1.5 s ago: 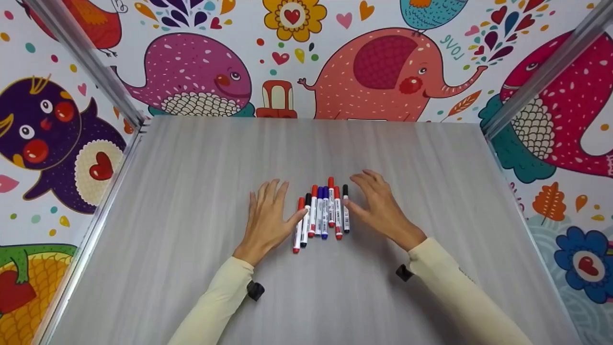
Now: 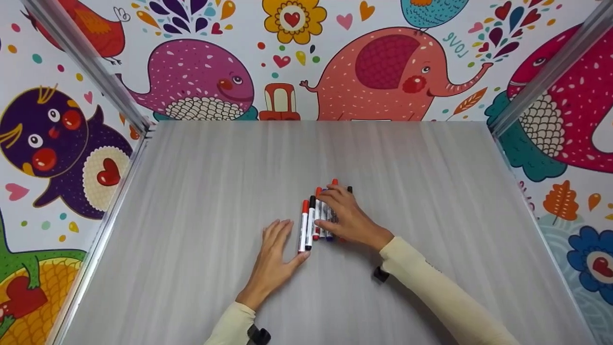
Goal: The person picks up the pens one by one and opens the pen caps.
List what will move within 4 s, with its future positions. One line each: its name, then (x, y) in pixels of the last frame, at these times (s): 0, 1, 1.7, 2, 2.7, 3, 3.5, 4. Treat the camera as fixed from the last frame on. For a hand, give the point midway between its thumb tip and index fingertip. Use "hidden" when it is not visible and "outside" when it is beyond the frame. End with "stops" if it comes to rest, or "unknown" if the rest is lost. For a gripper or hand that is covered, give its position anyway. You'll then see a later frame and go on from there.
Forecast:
white marker with red end: (304, 232) (304, 232) (304, 232) (303, 231) (308, 224) (308, 219) (311, 214) (321, 212)
red marker cap: (306, 206) (306, 206) (306, 206) (306, 204) (320, 194) (331, 195) (344, 203) (357, 210)
left hand: (300, 241) (302, 252) (302, 250) (303, 248) (307, 239) (308, 230) (318, 216) (330, 217)
right hand: (316, 214) (304, 216) (303, 217) (304, 213) (316, 200) (322, 201) (333, 211) (343, 218)

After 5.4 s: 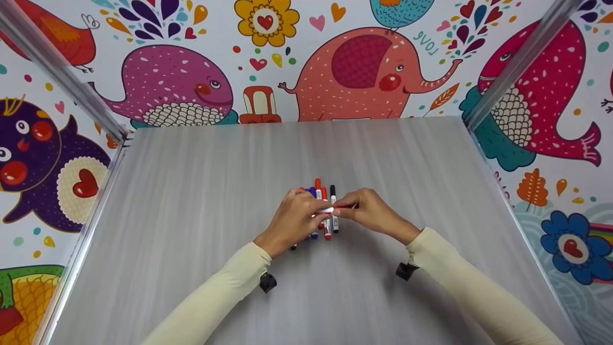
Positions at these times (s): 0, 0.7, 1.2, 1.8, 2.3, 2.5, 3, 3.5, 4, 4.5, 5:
white marker with red end: (319, 212) (320, 210) (320, 209) (319, 211) (321, 212) (320, 212) (320, 212) (313, 216) (312, 212) (295, 206) (282, 204)
red marker cap: (342, 208) (340, 207) (340, 208) (337, 209) (339, 210) (338, 210) (338, 210) (356, 193) (362, 192) stops
left hand: (332, 216) (332, 214) (332, 212) (331, 215) (333, 216) (333, 216) (333, 218) (324, 220) (323, 216) (303, 212) (290, 210)
right hand: (331, 216) (330, 213) (331, 212) (329, 215) (330, 217) (330, 218) (330, 217) (349, 200) (354, 199) (355, 202) (359, 204)

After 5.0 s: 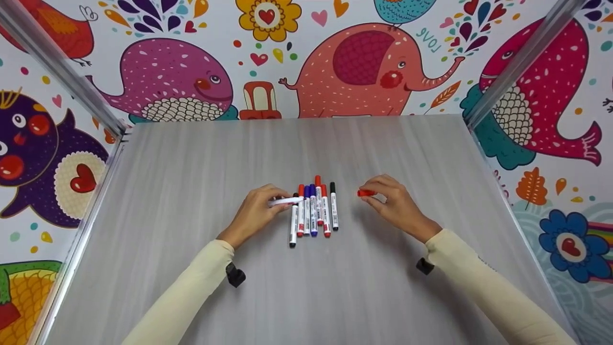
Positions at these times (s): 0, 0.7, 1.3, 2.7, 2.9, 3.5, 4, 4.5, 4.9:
white marker with red end: (283, 201) (262, 199) (248, 196) (245, 188) (244, 188) (244, 188) (247, 188) (241, 188) (241, 188)
red marker cap: (365, 193) (373, 191) (379, 189) (395, 180) stops
left hand: (290, 207) (267, 205) (254, 201) (251, 192) (252, 193) (249, 191) (254, 196) (268, 204) (280, 216)
right hand: (359, 201) (369, 199) (375, 196) (391, 185) (391, 184) (394, 180) (384, 183) (371, 185) (356, 189)

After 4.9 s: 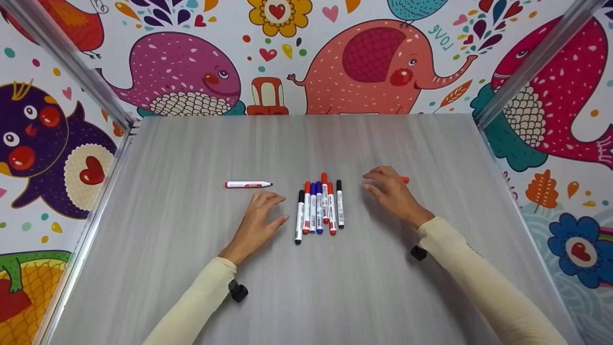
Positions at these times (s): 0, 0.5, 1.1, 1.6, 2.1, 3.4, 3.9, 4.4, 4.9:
black marker cap: (301, 196) (301, 196) (301, 196) (301, 196) (301, 196) (301, 196) (301, 191) (308, 190) (319, 194)
left hand: (286, 212) (293, 220) (295, 227) (300, 232) (301, 235) (300, 235) (298, 233) (300, 227) (306, 217)
right hand: (363, 187) (348, 190) (331, 194) (315, 196) (303, 198) (296, 203) (298, 194) (304, 195) (312, 201)

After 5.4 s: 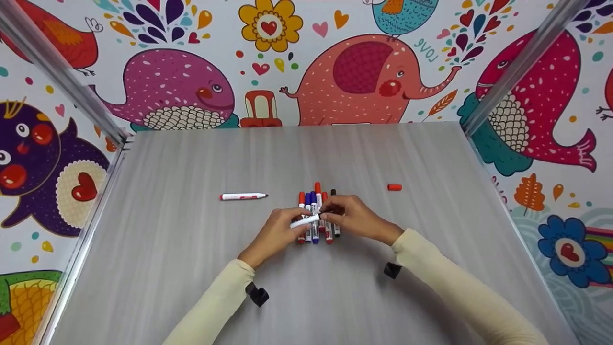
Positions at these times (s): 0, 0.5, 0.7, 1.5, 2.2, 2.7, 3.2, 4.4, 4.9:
white marker with black end: (302, 222) (305, 223) (305, 223) (313, 216) (318, 213) (320, 212) (321, 213) (306, 207) (289, 210)
black marker cap: (328, 210) (333, 215) (333, 215) (330, 211) (332, 209) (332, 209) (332, 210) (355, 199) (364, 198)
left hand: (313, 225) (317, 227) (317, 227) (321, 221) (324, 218) (325, 215) (325, 217) (311, 212) (295, 216)
right hand: (319, 221) (324, 224) (323, 224) (321, 221) (323, 218) (323, 219) (324, 220) (347, 206) (359, 205)

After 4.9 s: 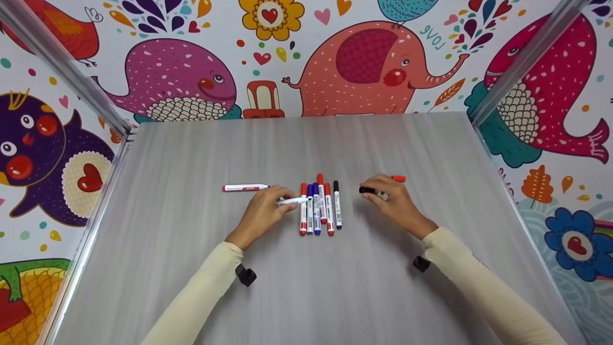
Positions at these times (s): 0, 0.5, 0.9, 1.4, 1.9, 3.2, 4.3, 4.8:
white marker with black end: (290, 201) (276, 201) (263, 203) (248, 204) (244, 200) (246, 198) (241, 198) (241, 198)
black marker cap: (367, 190) (377, 193) (384, 194) (394, 195) (401, 191) (398, 186) hidden (399, 185)
left hand: (296, 208) (281, 207) (268, 208) (253, 209) (249, 205) (252, 200) (268, 214) (280, 219)
right hand: (361, 196) (372, 200) (380, 202) (392, 201) (398, 196) (396, 191) (366, 188) (350, 190)

